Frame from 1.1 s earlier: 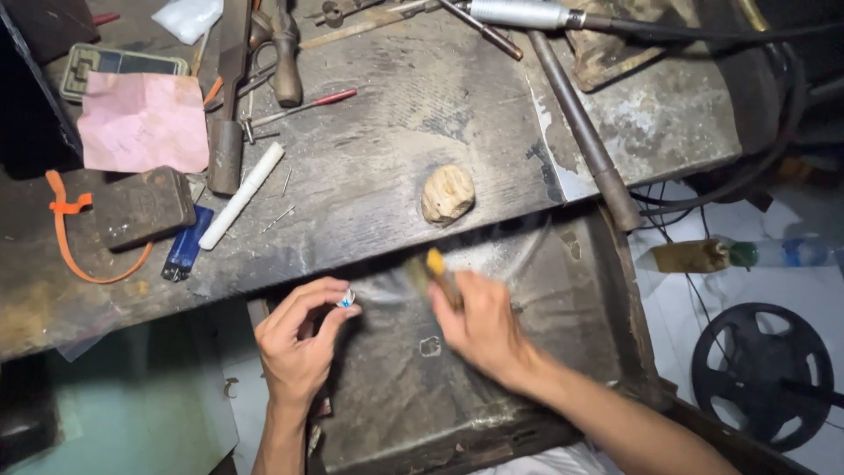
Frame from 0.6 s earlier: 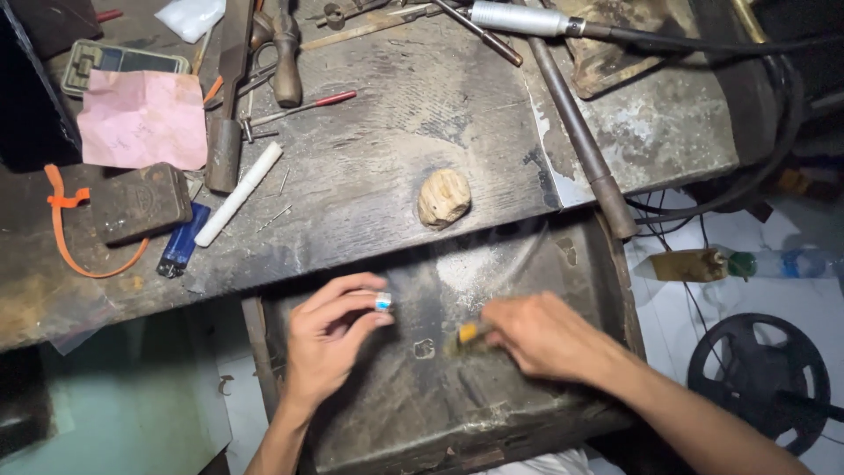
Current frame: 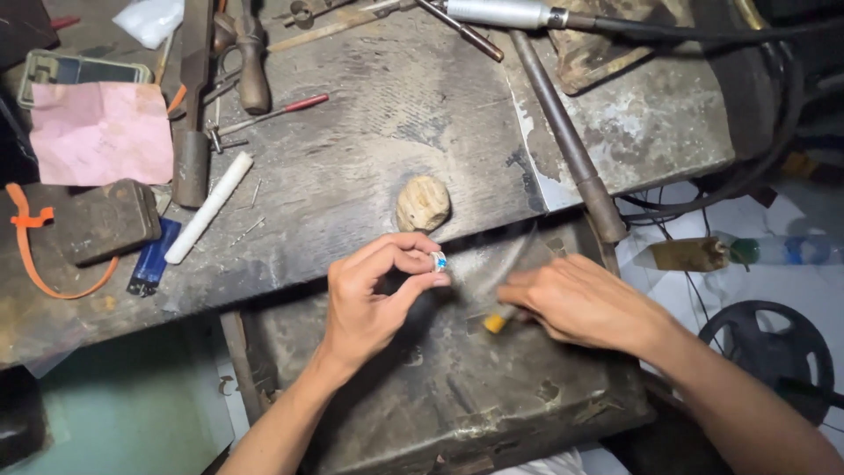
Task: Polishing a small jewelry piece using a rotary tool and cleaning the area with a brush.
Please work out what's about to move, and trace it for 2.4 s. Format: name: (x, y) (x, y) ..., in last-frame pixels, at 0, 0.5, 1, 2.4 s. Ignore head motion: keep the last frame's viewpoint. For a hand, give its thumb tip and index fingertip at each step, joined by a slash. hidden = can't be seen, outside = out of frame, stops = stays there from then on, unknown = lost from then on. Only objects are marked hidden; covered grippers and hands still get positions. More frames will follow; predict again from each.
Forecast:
small silver ring with blue stone: (439, 263) (425, 255) (425, 254) (417, 264)
yellow-handled brush: (497, 321) (495, 289) (444, 339) (441, 328)
left hand: (448, 272)/(431, 271) (429, 263)/(415, 239) (430, 265)/(415, 234) (421, 271)/(409, 277)
right hand: (518, 302)/(526, 307) (520, 276)/(508, 284) (474, 325)/(470, 327) (451, 344)/(454, 323)

